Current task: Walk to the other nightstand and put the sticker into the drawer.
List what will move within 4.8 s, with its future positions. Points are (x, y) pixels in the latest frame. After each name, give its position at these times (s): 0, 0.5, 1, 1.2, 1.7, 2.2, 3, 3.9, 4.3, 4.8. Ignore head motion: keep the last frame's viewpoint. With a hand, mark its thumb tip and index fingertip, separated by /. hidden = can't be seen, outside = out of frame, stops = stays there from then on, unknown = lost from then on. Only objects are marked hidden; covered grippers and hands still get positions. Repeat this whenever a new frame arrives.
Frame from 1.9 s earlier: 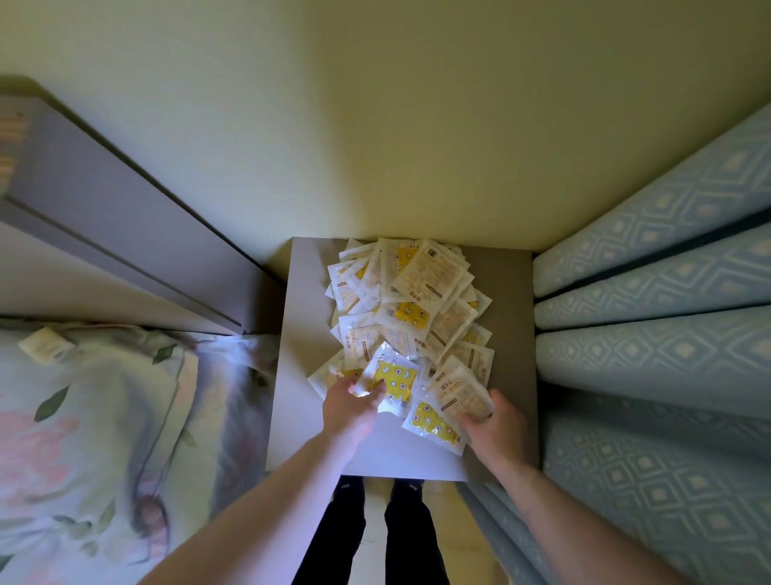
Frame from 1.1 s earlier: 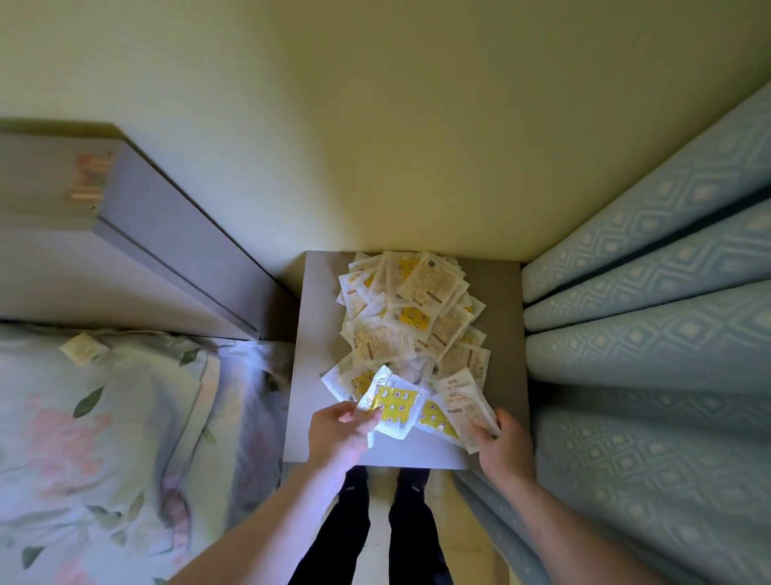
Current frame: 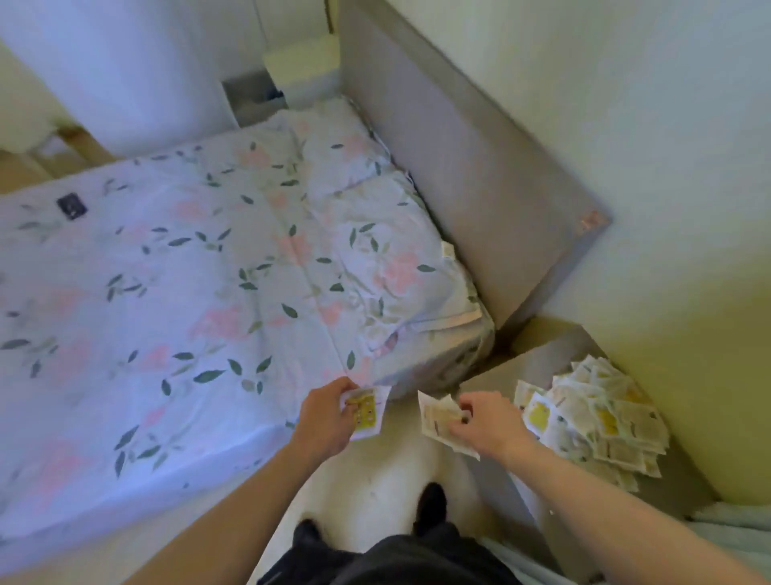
bunch of yellow-and-white sticker packets: (365, 411) (21, 564) outside outside outside outside outside outside outside outside
bunch of white printed sticker packets: (445, 422) (124, 504) outside outside outside outside outside outside outside outside
left hand: (345, 405)/(355, 398) outside/(2, 540) outside outside outside outside outside outside outside outside
right hand: (444, 424)/(458, 427) (142, 489)/(139, 483) outside outside outside outside outside outside outside outside

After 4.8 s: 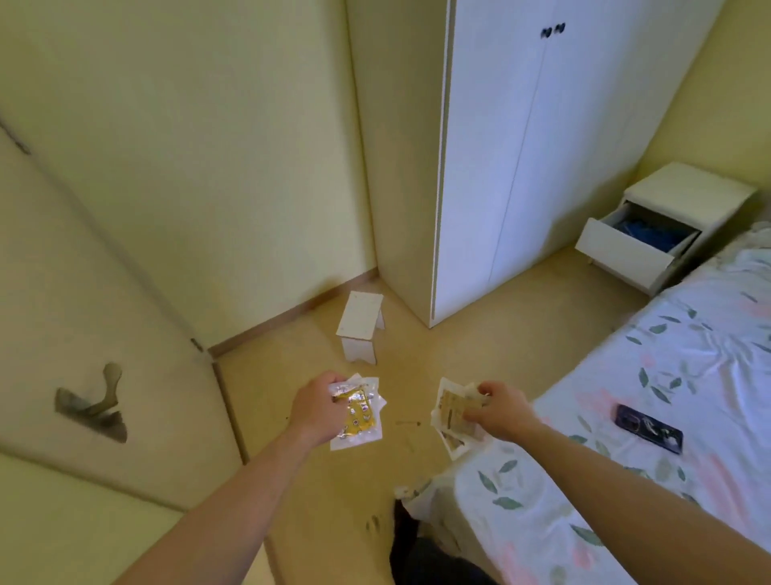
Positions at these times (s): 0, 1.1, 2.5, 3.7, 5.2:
bunch of yellow-and-white sticker packets: (357, 411) (476, 186) (638, 152) (625, 222) (621, 238)
bunch of white printed sticker packets: (458, 414) (529, 220) (699, 174) (664, 225) (652, 238)
left hand: (341, 405)/(347, 390) (472, 184)/(477, 178) (634, 150)/(634, 150) (624, 221)/(627, 223) (611, 237)/(618, 241)
right hand: (466, 415)/(468, 402) (532, 214)/(550, 221) (702, 173)/(707, 177) (667, 225)/(669, 226) (655, 238)/(658, 239)

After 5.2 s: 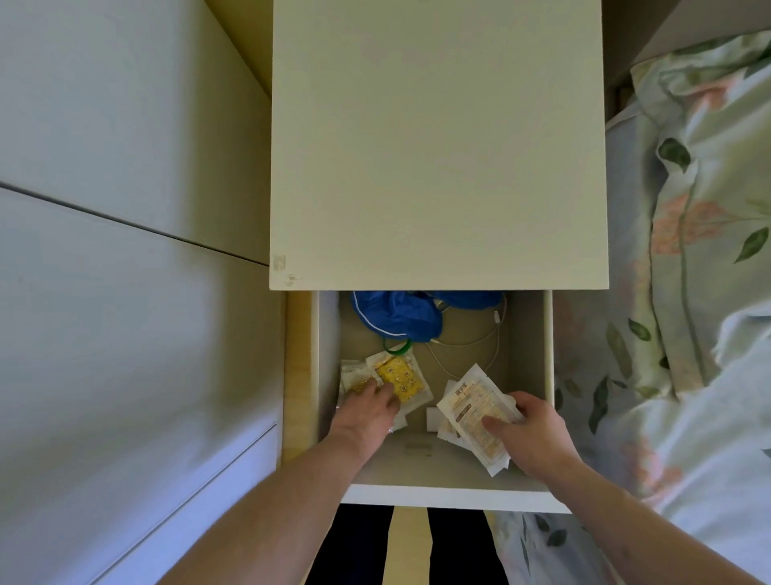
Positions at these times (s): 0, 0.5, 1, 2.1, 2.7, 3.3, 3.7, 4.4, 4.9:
bunch of yellow-and-white sticker packets: (393, 382) (383, 392) (361, 413) (407, 375) (401, 376) (401, 376) (405, 386) (374, 407) (364, 405)
bunch of white printed sticker packets: (478, 416) (455, 403) (407, 404) (380, 410) (378, 409) (374, 408) (367, 404) (351, 379) (351, 379)
left hand: (374, 421)/(393, 392) (354, 414)/(365, 392) (327, 415)/(355, 393) (353, 391)/(369, 347) (350, 388)/(371, 358) (350, 430)/(369, 396) (344, 446)/(359, 415) (309, 433)/(339, 403) (289, 392)/(319, 376)
right hand: (484, 415)/(488, 398) (462, 407)/(473, 388) (407, 414)/(411, 406) (415, 392)/(435, 363) (402, 391)/(410, 378) (438, 383)/(439, 386) (421, 394)/(422, 394) (387, 402)/(393, 394) (360, 405)/(392, 388)

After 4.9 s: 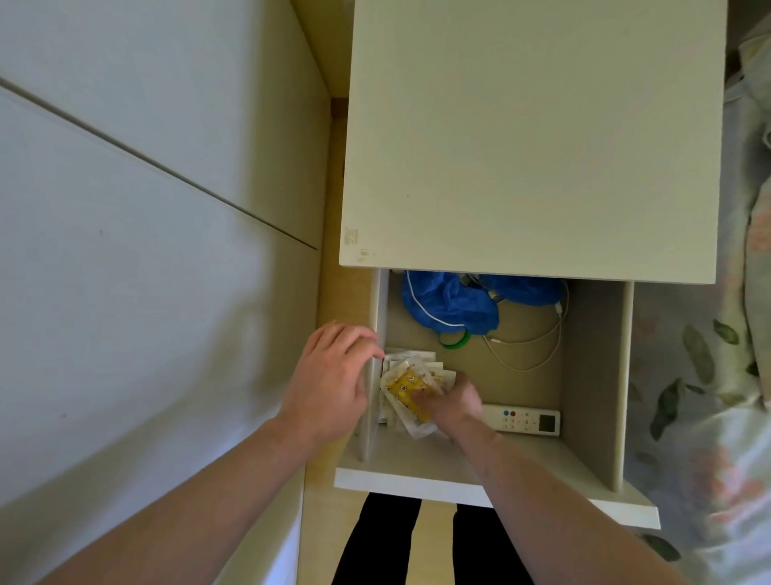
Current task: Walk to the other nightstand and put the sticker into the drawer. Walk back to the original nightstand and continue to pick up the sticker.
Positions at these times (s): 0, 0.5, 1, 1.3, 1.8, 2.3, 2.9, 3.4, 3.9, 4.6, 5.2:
left hand: (351, 373)/(382, 359) (342, 376)/(375, 362) (341, 372)/(369, 362) (341, 367)/(372, 364) (353, 370)/(384, 364) outside/(480, 556) unknown
right hand: (410, 393)/(440, 378) (414, 393)/(449, 378) (400, 425)/(431, 370) (413, 416)/(443, 369) (422, 416)/(444, 373) outside unknown

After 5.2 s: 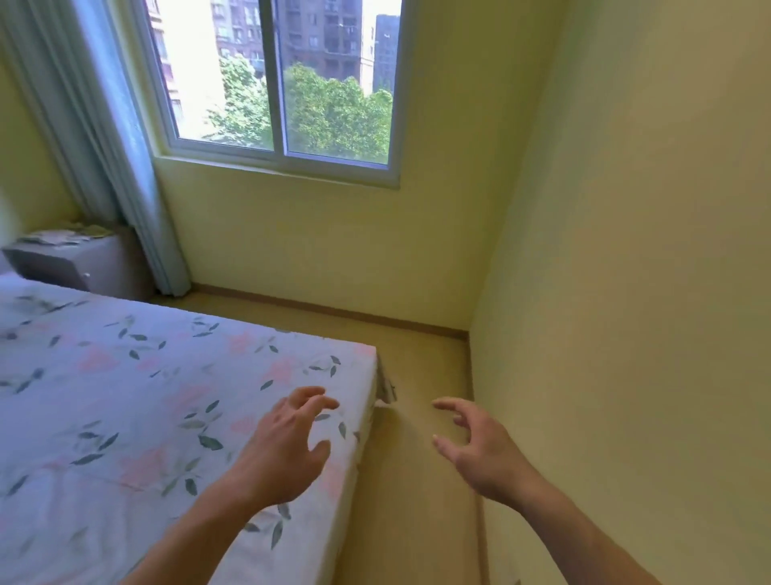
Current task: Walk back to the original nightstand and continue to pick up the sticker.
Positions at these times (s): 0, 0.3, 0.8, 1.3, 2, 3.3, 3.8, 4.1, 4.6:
left hand: (333, 442)/(340, 404) (273, 367)/(272, 342) (356, 238)/(355, 226) (364, 213)/(360, 205) (304, 184)/(299, 179) (130, 164)/(124, 160) (85, 173)/(80, 166) (63, 179)/(58, 179) (63, 214)/(60, 217)
right hand: (431, 439)/(432, 404) (365, 326)/(358, 304) (407, 242)/(403, 230) (402, 200)/(397, 193) (334, 170)/(327, 164) (159, 162)/(150, 160) (116, 172)/(110, 173) (96, 182)/(92, 185) (98, 208)/(105, 211)

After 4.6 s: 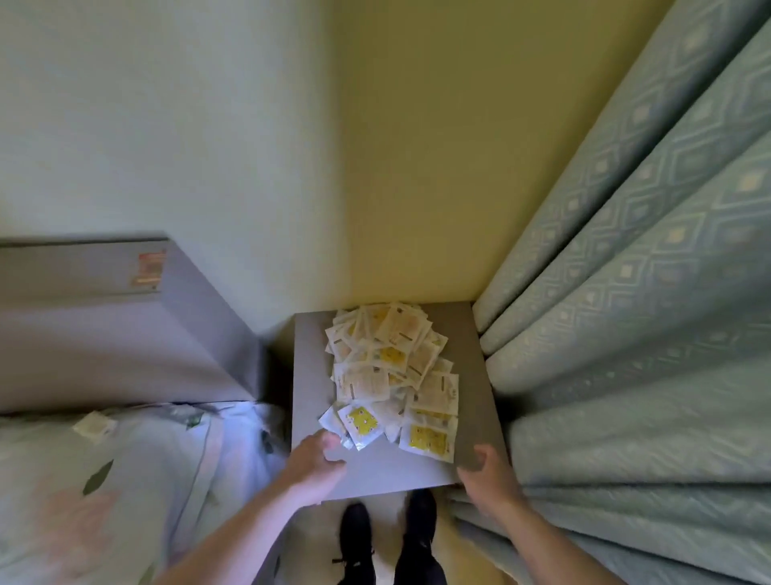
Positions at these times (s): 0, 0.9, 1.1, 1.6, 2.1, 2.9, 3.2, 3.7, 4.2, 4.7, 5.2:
bunch of yellow cartoon sticker packets: (428, 439) (428, 439) (420, 433) (425, 434) (440, 461) (417, 421) (412, 419) (444, 393) (456, 429) (434, 432) (425, 437)
left hand: (341, 461)/(342, 439) (384, 439)/(391, 416) (388, 425)/(382, 418) (400, 422)/(396, 425) (364, 435)/(353, 431) (346, 421)/(338, 419) (354, 388)/(350, 383) (334, 405)/(326, 406) (341, 400)/(331, 407) (342, 405)/(336, 413) (366, 421)/(341, 421)
right hand: (452, 462)/(468, 450) (432, 447)/(457, 445) (418, 435)/(453, 433) (437, 449)/(444, 456) (458, 465)/(452, 469) (423, 418)/(425, 430) (417, 415)/(421, 425) (446, 389)/(453, 392) (453, 431)/(454, 427) (440, 433)/(439, 431) (431, 439)/(431, 440)

